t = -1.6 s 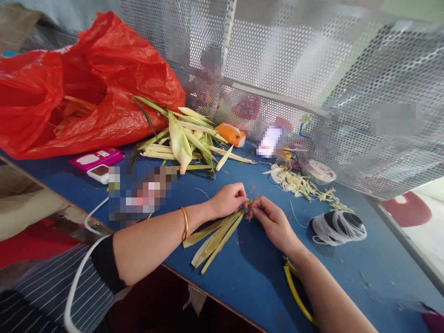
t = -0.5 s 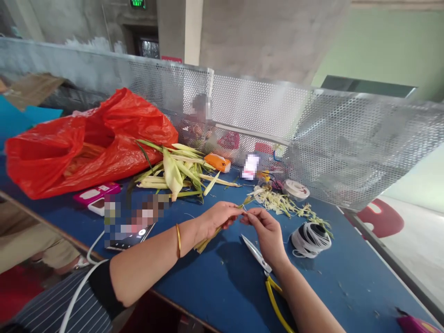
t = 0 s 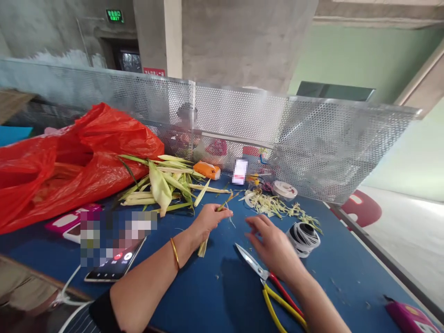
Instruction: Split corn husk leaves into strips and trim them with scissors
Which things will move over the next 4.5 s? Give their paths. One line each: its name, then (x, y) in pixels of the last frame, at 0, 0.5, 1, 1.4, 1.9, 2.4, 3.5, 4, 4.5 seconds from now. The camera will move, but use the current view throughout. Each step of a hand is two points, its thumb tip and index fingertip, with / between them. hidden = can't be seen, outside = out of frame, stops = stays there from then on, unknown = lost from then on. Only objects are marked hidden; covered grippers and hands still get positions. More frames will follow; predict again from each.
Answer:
tied bundle of corn husk strips: (214, 220) (213, 215) (210, 205) (212, 205) (218, 209) (209, 207) (219, 234) (223, 226) (230, 224)
scissors with red and yellow handles: (268, 284) (271, 283) (241, 240) (235, 249) (232, 240) (252, 242) (240, 259) stops
left hand: (236, 211)/(229, 214) (230, 208)/(226, 213) (225, 201)/(222, 208) (223, 201)/(224, 205) (223, 209)/(217, 217) (226, 200)/(222, 205) (228, 202)/(232, 212) (222, 199)/(230, 201) (224, 199)/(230, 197)
right hand: (251, 237)/(245, 230) (288, 299)/(273, 270) (262, 233)/(242, 233) (256, 232)/(227, 244) (250, 222)/(224, 232) (245, 240)/(247, 235) (260, 207)/(257, 208) (220, 229)/(223, 233) (227, 227)/(234, 236)

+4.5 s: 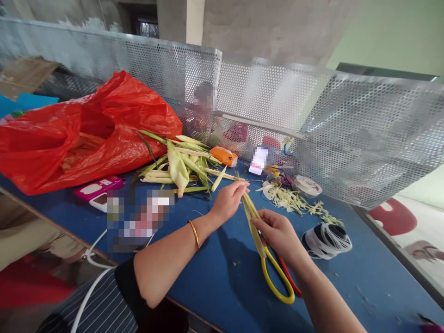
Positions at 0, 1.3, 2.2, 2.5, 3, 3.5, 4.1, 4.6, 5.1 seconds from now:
tied bundle of corn husk strips: (251, 213) (255, 217) (245, 210) (243, 206) (258, 214) (259, 214) (263, 220) (256, 213) (254, 213)
left hand: (246, 186)/(252, 185) (256, 215)/(265, 218) (251, 201)/(258, 206) (247, 197)/(255, 200) (266, 209)/(271, 218) (271, 210)/(275, 221) (276, 221)/(277, 233) (263, 205)/(269, 212) (259, 204)/(267, 206)
right hand: (249, 216)/(254, 226) (260, 211)/(259, 208) (260, 217)/(256, 217) (260, 220)/(250, 219) (270, 204)/(265, 201) (271, 203)/(269, 206) (269, 206)/(270, 206) (273, 202)/(271, 207) unknown

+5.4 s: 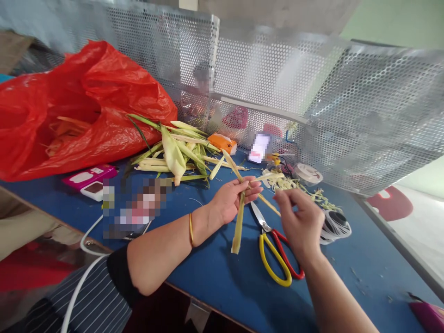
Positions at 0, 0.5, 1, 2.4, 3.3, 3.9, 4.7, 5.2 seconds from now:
tied bundle of corn husk strips: (243, 190) (246, 196) (262, 200) (241, 200) (257, 197) (253, 193) (251, 191) (245, 189)
left hand: (249, 185)/(254, 180) (258, 195)/(263, 194) (283, 206)/(277, 213) (246, 183)/(254, 188) (258, 195)/(267, 193) (258, 184)/(262, 188) (258, 186)/(258, 188) (252, 183)/(252, 183)
right hand: (273, 192)/(271, 202) (261, 197)/(263, 209) (262, 197)/(264, 199) (245, 216)/(235, 215) (269, 191)/(268, 203) (268, 192)/(265, 203) (266, 194)/(261, 194) (249, 203)/(249, 204)

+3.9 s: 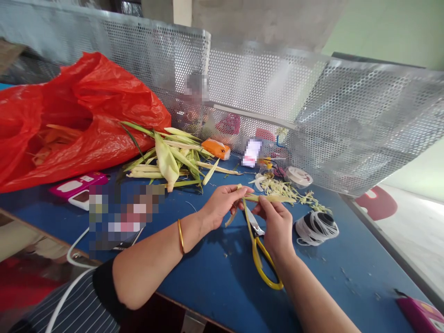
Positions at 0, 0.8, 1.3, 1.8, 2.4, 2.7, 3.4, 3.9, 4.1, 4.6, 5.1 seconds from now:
tied bundle of corn husk strips: (245, 197) (244, 196) (238, 194) (248, 200) (253, 205) (252, 207) (252, 205) (246, 198) (245, 195) (245, 197) (239, 197)
left hand: (250, 188)/(253, 192) (249, 191)/(250, 192) (244, 187)/(244, 188) (257, 197)/(250, 203) (264, 209)/(254, 219) (260, 213)/(255, 220) (262, 212)/(252, 216) (250, 196)/(250, 200) (249, 193)/(250, 197) (251, 193)/(249, 200) (247, 193)/(248, 197)
right hand: (260, 196)/(257, 207) (257, 198)/(253, 199) (242, 207)/(242, 209) (256, 201)/(252, 200) (255, 195)/(256, 207) (252, 204)/(248, 201) (251, 203)/(251, 204) (253, 198)/(248, 202) (248, 207)/(242, 210) (246, 203)/(246, 208) (246, 208)/(244, 214)

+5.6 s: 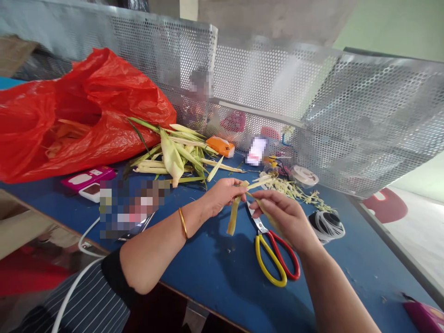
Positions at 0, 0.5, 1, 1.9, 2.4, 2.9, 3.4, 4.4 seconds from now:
tied bundle of corn husk strips: (243, 191) (247, 195) (247, 195) (250, 195) (249, 195) (249, 195) (250, 197) (250, 201)
left hand: (252, 189)/(246, 191) (257, 195)/(248, 198) (258, 192)/(250, 197) (260, 193)/(252, 199) (259, 194)/(252, 199) (260, 194)/(252, 199) (257, 198)/(253, 199) (258, 203)/(254, 204)
right hand: (261, 201)/(251, 194) (286, 188)/(278, 189) (261, 198)/(261, 212) (260, 198)/(263, 215) (259, 200)/(262, 216) (260, 199)/(264, 215) (260, 201)/(266, 217) (258, 199)/(256, 213)

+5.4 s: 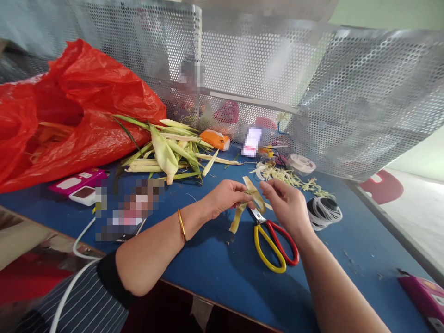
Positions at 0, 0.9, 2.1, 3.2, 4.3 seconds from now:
tied bundle of corn husk strips: (248, 195) (258, 213) (251, 196) (245, 185) (241, 183)
left hand: (258, 199)/(254, 202) (262, 219)/(266, 224) (259, 198)/(256, 204) (246, 188)/(253, 186) (244, 182)/(249, 181)
right hand: (258, 186)/(259, 196) (285, 171)/(287, 179) (262, 180)/(259, 188) (240, 197)/(241, 211) (233, 207)/(233, 219)

